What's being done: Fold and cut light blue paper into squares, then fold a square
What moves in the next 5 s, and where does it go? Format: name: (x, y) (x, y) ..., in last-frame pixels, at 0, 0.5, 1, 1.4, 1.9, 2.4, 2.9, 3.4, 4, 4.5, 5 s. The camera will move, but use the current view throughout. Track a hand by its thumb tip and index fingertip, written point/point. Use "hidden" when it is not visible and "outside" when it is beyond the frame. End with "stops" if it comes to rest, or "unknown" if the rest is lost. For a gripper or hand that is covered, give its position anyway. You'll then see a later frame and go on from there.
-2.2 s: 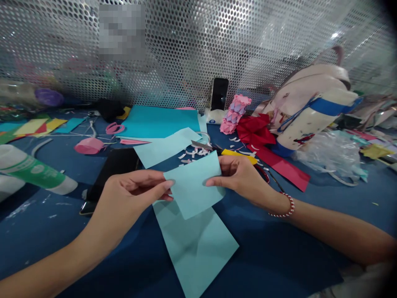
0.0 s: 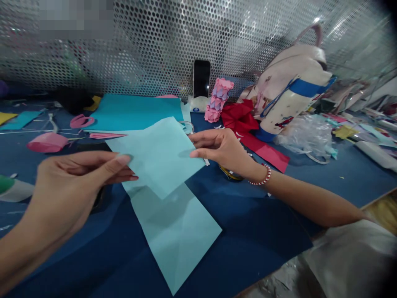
small folded light blue paper square: (164, 159) (177, 175) (186, 189) (191, 199) (189, 194) (174, 177) (156, 158) (171, 196) (175, 204) (184, 201) (184, 201)
yellow utility knife: (213, 141) (213, 141) (213, 141) (213, 141) (213, 141) (213, 141) (213, 141) (212, 141) (232, 152) (266, 229) (270, 226)
left hand: (133, 158)/(124, 156) (148, 178)/(144, 175) (154, 189)/(152, 189) (158, 190)/(158, 194) (160, 190)/(157, 194) (145, 178)/(138, 171) (133, 168)/(124, 159) (147, 188)/(142, 185) (155, 198)/(172, 176) (178, 216)/(201, 192) (180, 215)/(201, 191)
right hand: (184, 162)/(185, 147) (185, 156)/(203, 157) (187, 157)/(215, 161) (190, 156)/(219, 163) (190, 151)/(217, 164) (184, 157)/(212, 162) (184, 155)/(201, 171) (220, 151)/(216, 140) (242, 164)/(235, 152) (284, 232)/(261, 220) (287, 233)/(266, 219)

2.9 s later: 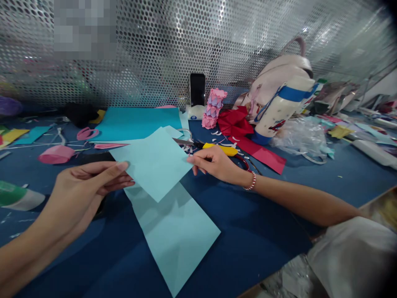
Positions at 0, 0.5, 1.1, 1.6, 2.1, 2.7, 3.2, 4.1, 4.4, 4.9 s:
small folded light blue paper square: (156, 164) (170, 200) (173, 208) (181, 204) stops
yellow utility knife: (209, 147) (210, 146) (227, 156) (263, 229) (267, 227) (267, 227) (267, 227) (266, 227) (259, 232) (242, 237)
left hand: (135, 174)/(126, 166) (147, 192)/(143, 191) (156, 202)/(172, 181) (178, 220)/(199, 195) stops
right hand: (182, 160)/(199, 175) (217, 156)/(213, 145) (238, 167)/(231, 156) (283, 233)/(259, 222) (286, 234)/(265, 221) (286, 235)/(265, 220) (287, 236)/(266, 222) (286, 237)/(264, 221) (281, 243)/(260, 227) (269, 259)/(234, 242)

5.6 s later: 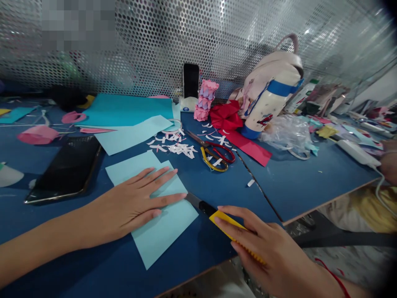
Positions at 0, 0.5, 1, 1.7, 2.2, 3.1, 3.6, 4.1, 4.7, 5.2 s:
small folded light blue paper square: (165, 190) (165, 190) (165, 190) (165, 190) (165, 190) (165, 190) (165, 194) (163, 152) (161, 115) (209, 132)
yellow utility knife: (217, 218) (213, 210) (208, 203) (203, 195) (199, 190) (194, 176) (201, 142) (214, 130) (221, 126) (227, 123)
left hand: (160, 212)/(183, 195) (160, 212)/(184, 197) (161, 212)/(184, 198) (161, 212)/(186, 198) (162, 212)/(186, 198) (162, 212)/(187, 198) (152, 203)/(186, 195) unknown
right hand: (242, 237)/(213, 221) (234, 227)/(209, 211) (228, 218)/(204, 205) (219, 209)/(199, 197) (216, 202)/(196, 191) (207, 188)/(191, 178) (212, 152)/(199, 142) (222, 139)/(214, 130) (228, 134)/(221, 126) (236, 136)/(233, 122)

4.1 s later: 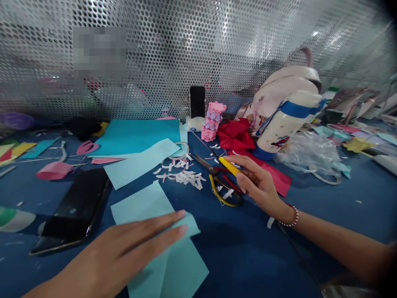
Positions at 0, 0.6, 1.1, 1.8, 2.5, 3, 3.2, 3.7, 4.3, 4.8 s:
small folded light blue paper square: (170, 183) (169, 142) (218, 155) (213, 159) stops
rectangular light blue paper sheet: (164, 265) (164, 265) (164, 265) (164, 265) (164, 265) (168, 189) (166, 218) (171, 246) (182, 253) (181, 255)
yellow utility knife: (225, 162) (231, 158) (237, 158) (216, 170) (221, 172) stops
right hand: (234, 173)/(225, 161) (242, 169)/(233, 156) (252, 176)/(246, 156) (228, 182)/(218, 168) (178, 243)/(171, 191) (174, 181)/(191, 189) (177, 198)/(178, 209) (167, 216)/(173, 216) (178, 211)/(177, 214) (178, 211)/(174, 209)

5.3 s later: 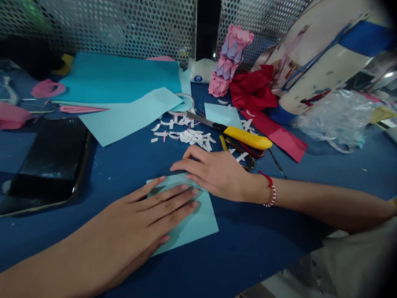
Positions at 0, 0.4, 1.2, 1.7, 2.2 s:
rectangular light blue paper sheet: (183, 212) (186, 214) (193, 231) (165, 172) (165, 174)
left hand: (167, 231)/(198, 209) (154, 226)/(198, 219) (158, 214)/(170, 218) (143, 168)/(148, 172) (147, 177)/(148, 175)
right hand: (184, 172)/(174, 168) (179, 188)/(192, 180) (194, 215)/(164, 163) (179, 180)/(184, 142) (180, 178)/(183, 151)

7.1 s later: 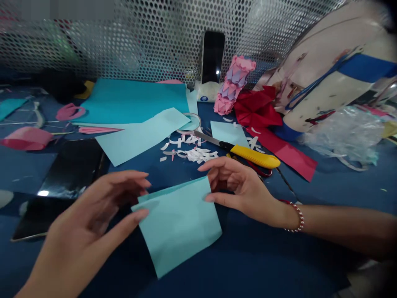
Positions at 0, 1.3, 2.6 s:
rectangular light blue paper sheet: (179, 222) (188, 225) (187, 219)
right hand: (201, 205)/(200, 173) (194, 209)/(197, 190) (196, 186)/(225, 194)

